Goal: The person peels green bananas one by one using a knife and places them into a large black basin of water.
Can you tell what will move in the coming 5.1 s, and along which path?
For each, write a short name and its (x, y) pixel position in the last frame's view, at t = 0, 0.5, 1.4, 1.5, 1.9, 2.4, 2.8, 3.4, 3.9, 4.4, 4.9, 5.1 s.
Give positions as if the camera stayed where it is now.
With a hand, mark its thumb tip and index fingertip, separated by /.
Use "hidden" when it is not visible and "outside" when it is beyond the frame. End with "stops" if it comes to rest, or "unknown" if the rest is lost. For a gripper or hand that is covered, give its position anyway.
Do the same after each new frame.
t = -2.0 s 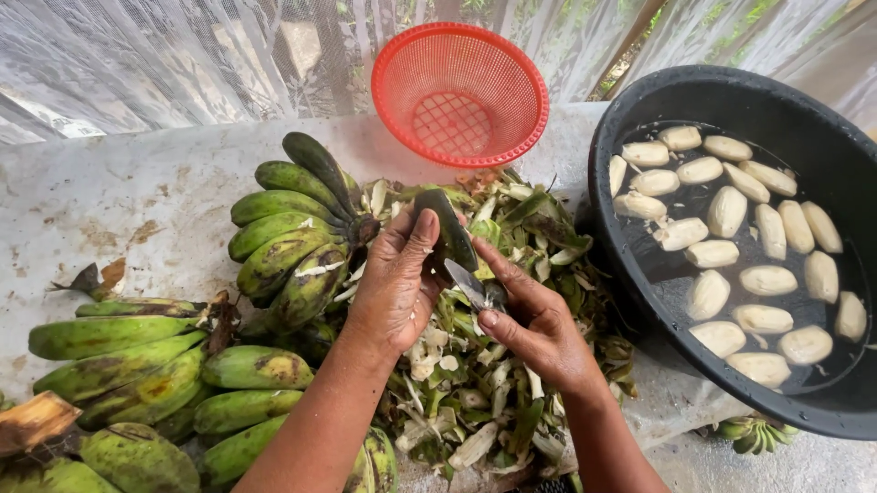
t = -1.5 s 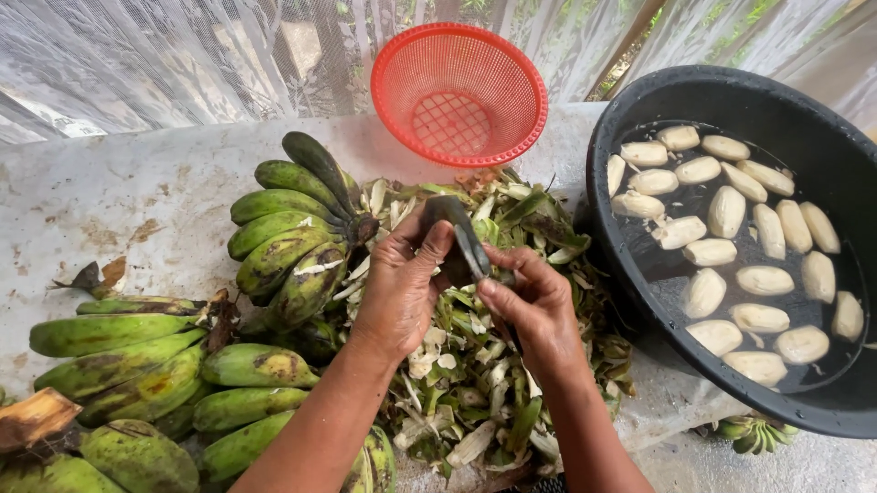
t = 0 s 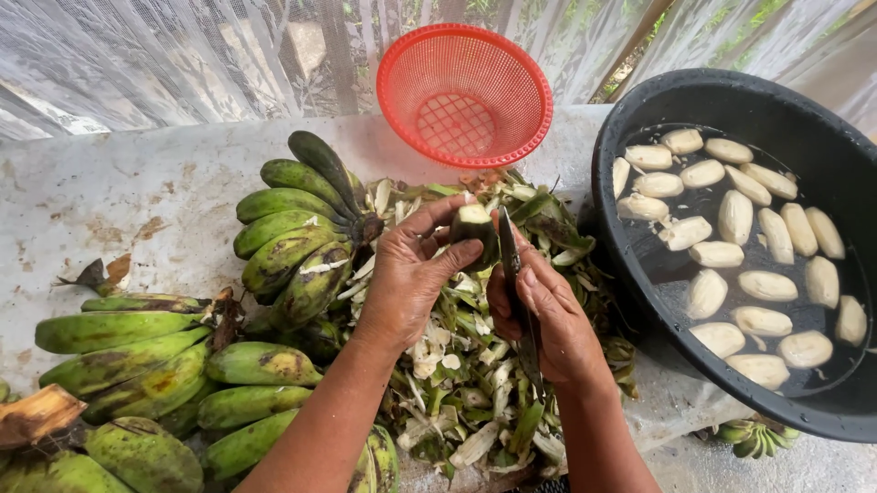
green banana: (474, 236) (475, 232) (477, 240) (472, 240) (466, 242) (471, 243) (474, 264) (414, 221) (446, 230) (452, 235) (463, 226) (473, 234)
kitchen knife: (521, 301) (519, 305) (525, 288) (523, 293) (511, 312) (507, 305) (526, 312) (555, 282) (484, 312) (497, 305) (509, 313) (511, 313)
left hand: (479, 248)/(474, 203) (490, 261)/(484, 218) (485, 266)/(482, 222) (482, 262)/(479, 217) (457, 235)/(459, 201) (474, 247)/(470, 205) (454, 247)/(477, 220) (398, 202)/(426, 183) (425, 212)/(441, 184) (438, 221)/(446, 188) (457, 231)/(457, 188) (481, 256)/(477, 198)
right hand: (525, 270)/(496, 221) (524, 277)/(499, 234) (533, 250)/(509, 240) (534, 254)/(506, 239) (508, 292)/(492, 242) (505, 277)/(499, 261) (548, 283)/(512, 264) (546, 266)/(558, 218) (462, 323)/(478, 246) (480, 299)/(486, 250) (505, 287)/(498, 235) (502, 292)/(505, 228)

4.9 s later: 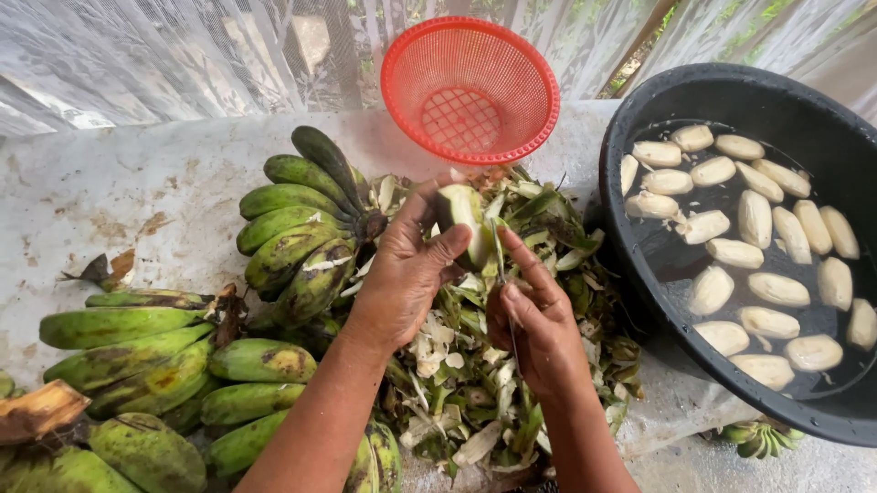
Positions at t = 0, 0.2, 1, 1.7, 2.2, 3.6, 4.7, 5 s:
green banana: (463, 225) (474, 232) (477, 231) (471, 245) (461, 223) (462, 230) (485, 243) (464, 220)
kitchen knife: (510, 312) (512, 312) (511, 300) (534, 292) (503, 320) (490, 315) (576, 306) (530, 334)
left hand: (458, 230)/(457, 187) (482, 255)/(478, 197) (490, 258)/(483, 202) (481, 255)/(475, 202) (446, 222)/(442, 196) (471, 240)/(455, 191) (483, 251)/(491, 202) (455, 225)/(446, 172)
right hand: (506, 287)/(500, 233) (503, 292)/(506, 226) (513, 272)/(500, 228) (536, 248)/(513, 237) (493, 303)/(491, 245) (518, 259)/(490, 269) (599, 241)/(566, 228) (536, 299)/(510, 242)

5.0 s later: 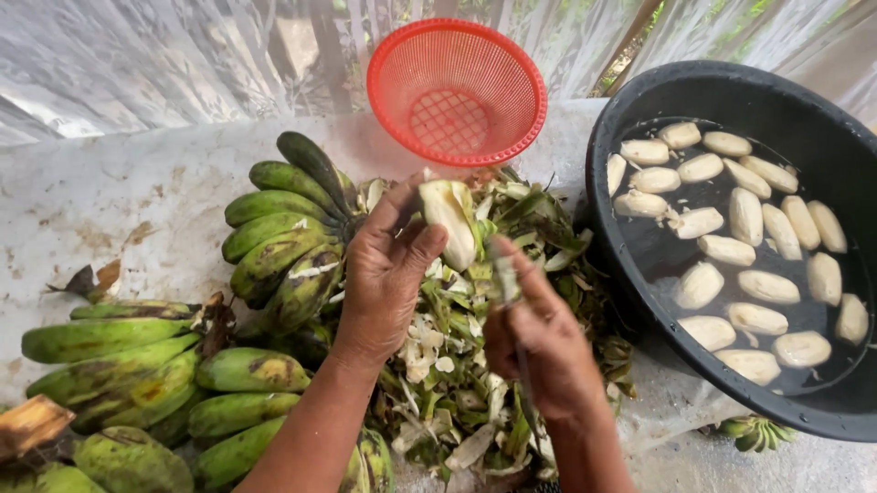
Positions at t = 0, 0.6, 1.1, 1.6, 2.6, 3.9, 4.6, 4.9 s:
green banana: (449, 222) (476, 243) (520, 268) (504, 257) (447, 228) (456, 234) (456, 234) (472, 240)
kitchen knife: (518, 336) (513, 325) (526, 323) (530, 317) (491, 311) (505, 326) (533, 301) (505, 306)
left hand: (440, 228)/(431, 174) (486, 266)/(482, 220) (516, 303)/(531, 253) (500, 288)/(513, 238) (428, 227)/(436, 198) (440, 238)/(436, 190) (469, 250)/(457, 196) (483, 263)/(475, 204)
right hand: (523, 301)/(498, 243) (534, 283)/(508, 248) (554, 257)/(529, 274) (558, 246)/(540, 291) (471, 317)/(485, 250) (533, 277)/(514, 264) (517, 275)/(541, 215) (491, 298)/(500, 225)

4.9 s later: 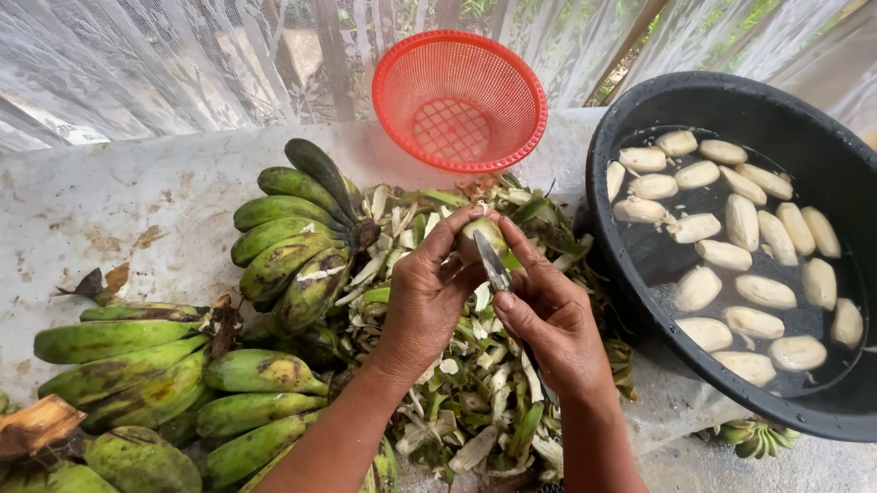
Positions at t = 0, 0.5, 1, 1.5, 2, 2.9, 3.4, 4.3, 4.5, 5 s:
green banana: (481, 242) (483, 246) (478, 252) (467, 246) (474, 238) (474, 263) (458, 240) (467, 248) (439, 229) (454, 235)
kitchen knife: (513, 307) (515, 305) (528, 309) (508, 325) (500, 324) (547, 330) (537, 332) (530, 329) (560, 315) (491, 315)
left hand: (492, 265)/(485, 208) (485, 267)/(485, 215) (492, 278)/(487, 218) (484, 266)/(475, 218) (493, 263)/(472, 204) (464, 260)/(485, 225) (476, 257)/(473, 212) (462, 245)/(476, 214) (418, 223)/(439, 190) (433, 233)/(446, 209)
right hand: (500, 299)/(508, 228) (512, 280)/(504, 241) (539, 277)/(510, 247) (505, 302)/(494, 252) (513, 285)/(497, 255) (561, 297)/(527, 280) (542, 313)/(521, 251) (538, 289)/(530, 248) (562, 280)/(576, 229) (473, 323)/(489, 251)

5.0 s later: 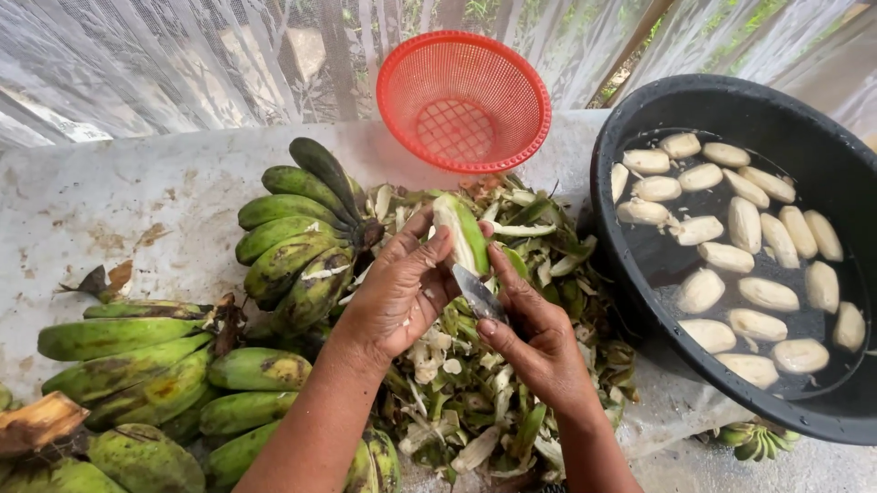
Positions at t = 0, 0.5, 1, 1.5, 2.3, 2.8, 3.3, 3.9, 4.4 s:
green banana: (460, 236) (465, 239) (477, 239) (495, 246) (496, 256) (492, 256) (493, 246) (479, 257) (447, 237)
kitchen knife: (496, 315) (502, 312) (516, 326) (521, 308) (538, 305) (540, 315) (523, 306) (530, 306) (500, 327)
left hand: (439, 233)/(452, 209) (450, 241)/(470, 214) (472, 248)/(469, 192) (501, 272)/(494, 209) (503, 287)/(500, 215) (509, 294)/(505, 226) (486, 268)/(490, 214) (481, 285)/(494, 228) (438, 228)/(447, 214)
right hand: (479, 323)/(494, 251) (488, 324)/(497, 264) (537, 290)/(519, 260) (513, 302)/(515, 233) (542, 282)/(521, 253) (544, 287)/(527, 263) (523, 282)/(502, 243) (537, 270)/(508, 254) (492, 336)/(503, 256)

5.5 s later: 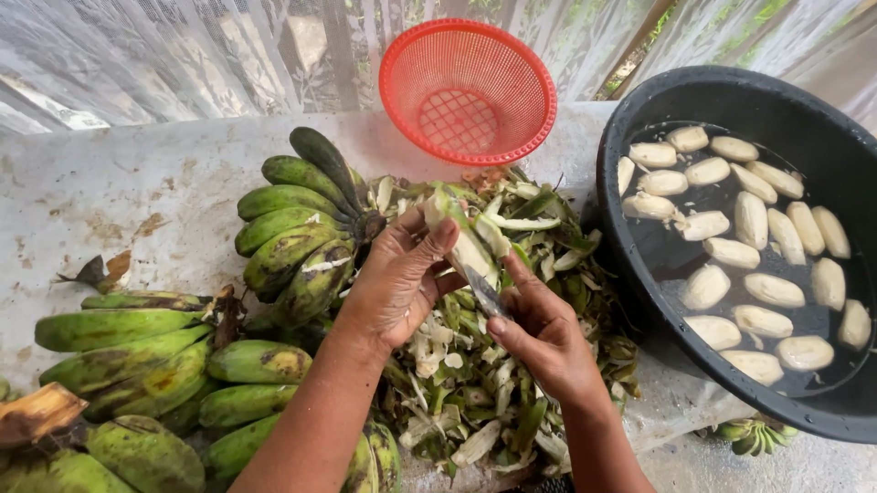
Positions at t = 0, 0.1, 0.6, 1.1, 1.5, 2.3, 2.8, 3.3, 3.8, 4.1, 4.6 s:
green banana: (462, 241) (461, 241) (464, 251) (462, 249) (466, 246) (474, 262) (422, 226) (455, 231) (462, 236) (466, 234) (465, 242)
kitchen knife: (502, 318) (500, 317) (500, 317) (503, 321) (503, 321) (564, 310) (596, 309) (492, 308) (502, 308) (519, 327) (499, 314)
left hand: (443, 225)/(456, 212) (445, 229)/(464, 212) (450, 235)/(466, 237) (458, 239)/(461, 227) (467, 246)/(466, 203) (472, 253)/(491, 217) (402, 209)/(419, 186) (438, 227)/(449, 202) (452, 239)/(455, 210) (449, 231)/(458, 203) (443, 231)/(464, 208)
right hand: (492, 325)/(506, 258) (491, 325)/(506, 259) (489, 333)/(495, 275) (503, 320)/(502, 271) (499, 308)/(495, 268) (598, 255)/(563, 255) (641, 264)/(605, 232) (481, 323)/(504, 250) (497, 302)/(496, 257) (525, 291)/(502, 250) (482, 335)/(492, 259)

